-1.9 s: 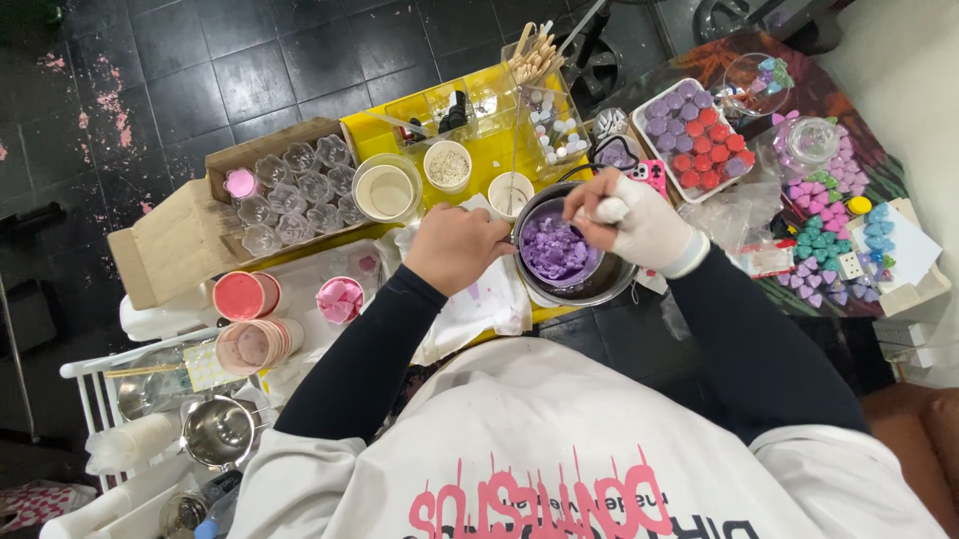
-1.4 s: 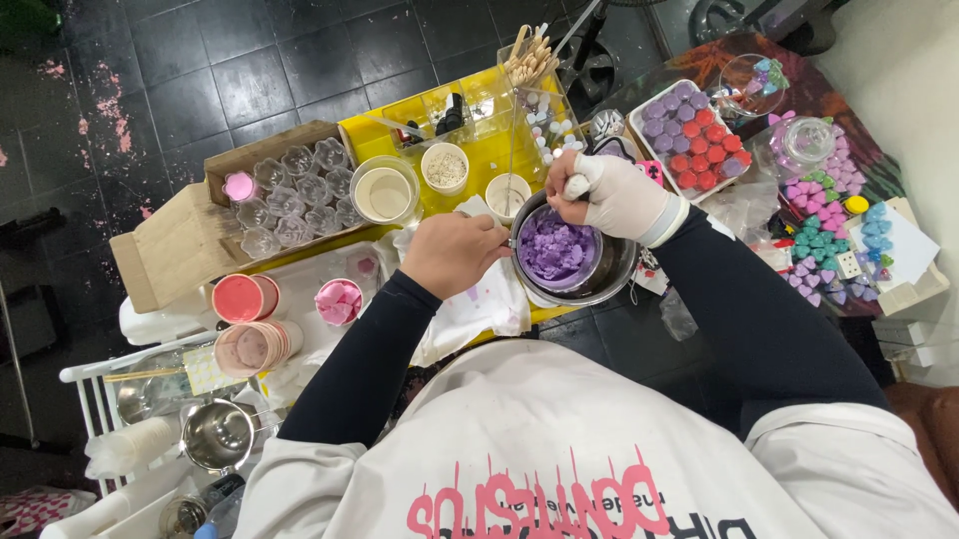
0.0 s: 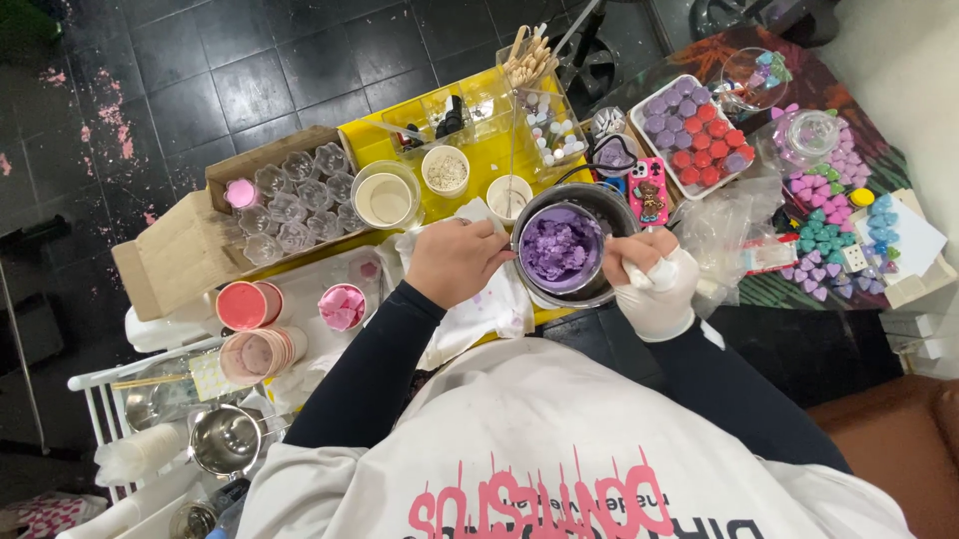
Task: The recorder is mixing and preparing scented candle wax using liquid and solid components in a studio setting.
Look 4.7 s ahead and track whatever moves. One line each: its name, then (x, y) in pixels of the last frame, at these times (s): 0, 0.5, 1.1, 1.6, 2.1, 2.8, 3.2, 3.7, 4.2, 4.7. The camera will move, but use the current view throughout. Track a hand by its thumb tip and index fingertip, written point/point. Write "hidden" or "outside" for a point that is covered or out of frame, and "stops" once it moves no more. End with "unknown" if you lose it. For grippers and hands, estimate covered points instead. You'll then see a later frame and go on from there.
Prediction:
metal stirring spoon: (602, 243) (600, 222) (584, 223) (575, 234) (567, 245) (586, 244) (577, 249) (572, 231) (567, 214) (581, 237)
right hand: (606, 248)/(610, 244) (620, 226)/(624, 220) (589, 214)/(588, 205) (544, 239)/(532, 236) (587, 251)/(578, 257) (603, 245)/(601, 249) (597, 263)/(585, 253) (565, 250)/(559, 243) (589, 212)/(588, 213) (594, 240)/(595, 234)

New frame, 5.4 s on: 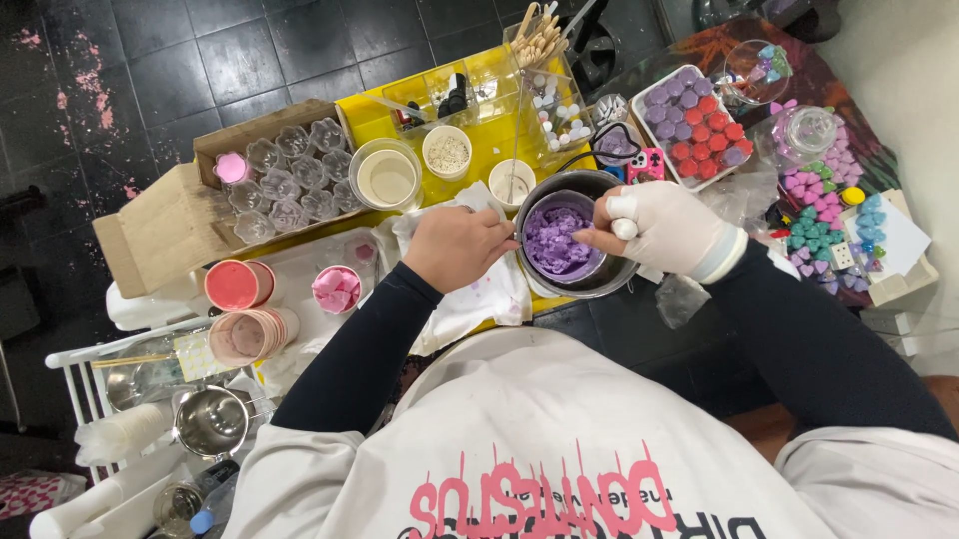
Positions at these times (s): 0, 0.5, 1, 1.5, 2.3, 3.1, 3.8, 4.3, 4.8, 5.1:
metal stirring spoon: (581, 240) (582, 247) hidden hidden (591, 261) (596, 267) (571, 261) (585, 249) (596, 247) (586, 226)
right hand: (582, 246)/(602, 238) (581, 246)/(606, 254) (579, 233)/(601, 246) (567, 240)/(582, 258) (600, 246)/(595, 275) (615, 242)/(614, 260) (575, 269)/(589, 271) (585, 251)/(615, 253) (601, 259)/(618, 252) (593, 231)/(597, 212)

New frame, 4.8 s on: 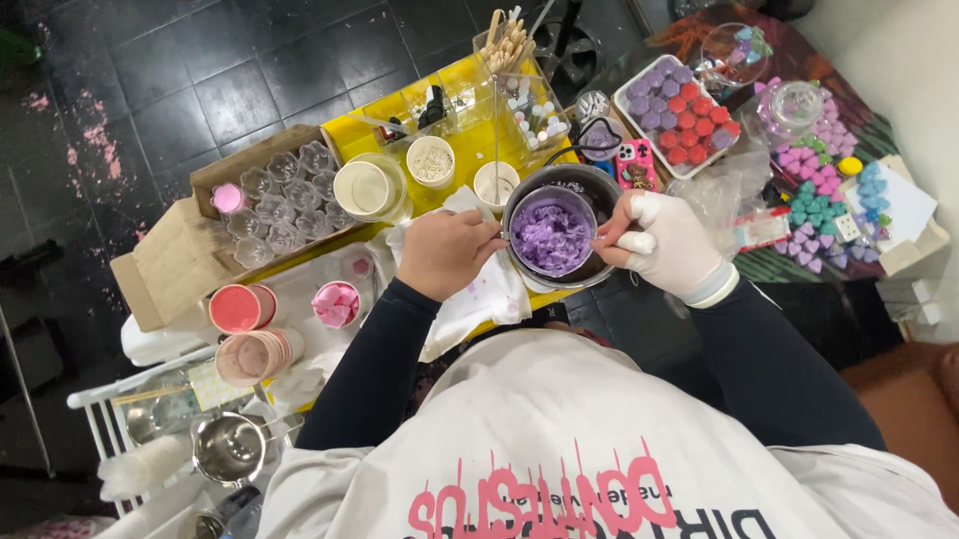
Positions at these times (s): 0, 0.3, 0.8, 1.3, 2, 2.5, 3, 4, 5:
metal stirring spoon: (592, 240) (580, 220) (581, 214) (564, 231) (558, 224) (589, 218) hidden hidden hidden
right hand: (599, 251)/(615, 243) (587, 224)/(588, 205) (590, 212)/(595, 193) (583, 237)/(596, 222) (570, 225)/(580, 211) (596, 217)/(615, 197) (553, 261)/(553, 257) (587, 269)/(588, 279) (579, 272)/(588, 279)

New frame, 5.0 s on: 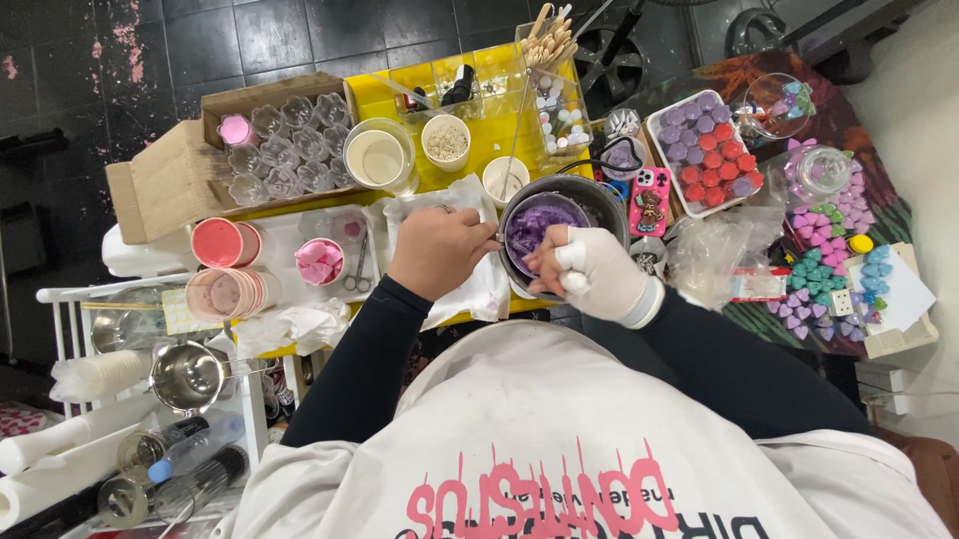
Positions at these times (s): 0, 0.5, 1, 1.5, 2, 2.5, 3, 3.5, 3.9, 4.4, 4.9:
metal stirring spoon: hidden (548, 267) (550, 231) (553, 232) (556, 232) (559, 232) (561, 231) (562, 230) (562, 247) (563, 268) (538, 245)
right hand: (554, 284)/(561, 294) (561, 286)/(577, 281) (552, 231)/(561, 231) (532, 280)/(556, 283) (546, 308)/(558, 298) (558, 220)/(569, 238) (512, 276)/(532, 277) (565, 221)/(581, 235) (545, 298)/(560, 298) (582, 305)/(608, 287) (542, 246)/(556, 245)

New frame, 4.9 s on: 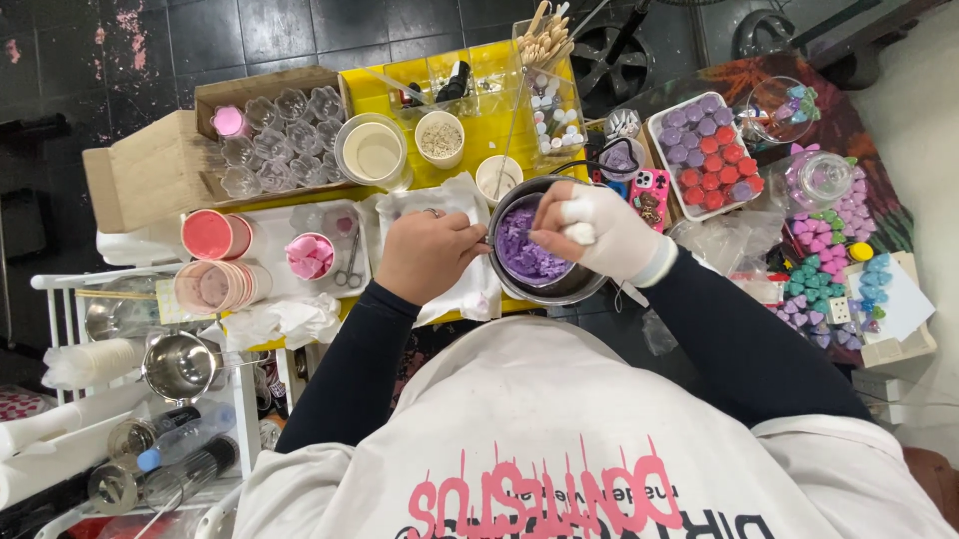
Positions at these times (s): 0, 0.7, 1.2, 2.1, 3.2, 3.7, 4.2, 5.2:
metal stirring spoon: (530, 244) (555, 229) (558, 241) (535, 227) hidden (539, 239) (568, 248) (579, 244)
right hand: (534, 245)/(548, 244) (563, 238)/(574, 239) (561, 247)/(573, 243) (538, 229)/(553, 215) (538, 252)/(552, 245) (544, 237)/(563, 236) (572, 248)/(595, 251) (600, 203)/(602, 228)

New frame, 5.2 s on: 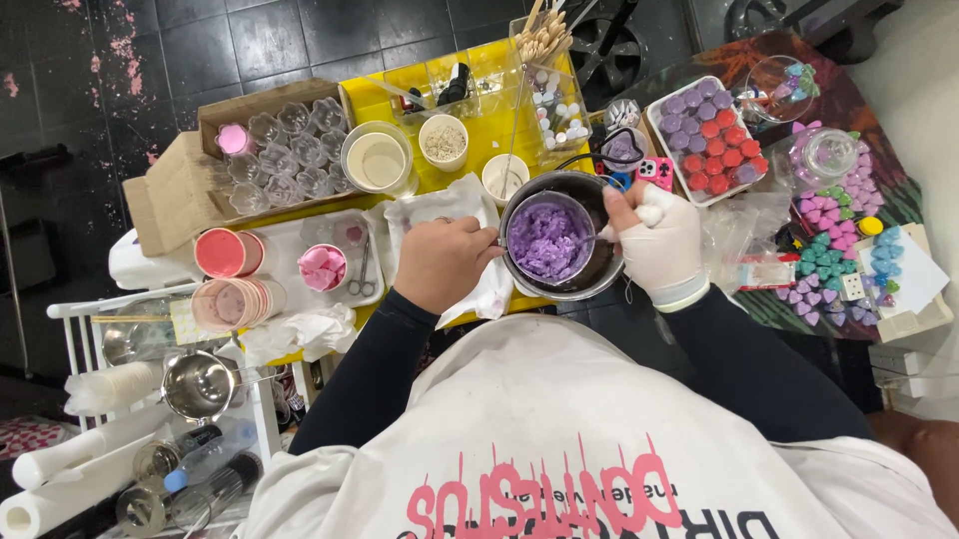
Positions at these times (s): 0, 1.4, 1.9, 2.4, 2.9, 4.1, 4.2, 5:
metal stirring spoon: (590, 238) (576, 258) (575, 265) (585, 254) (593, 248) (582, 264) (579, 269) (562, 269)
right hand: (609, 196)/(613, 221) (577, 261)/(603, 271) (580, 262)/(602, 274) (585, 257)/(622, 270) (607, 207)/(608, 233) (589, 243)/(592, 263) (597, 238)/(596, 259) (568, 278)/(593, 279)

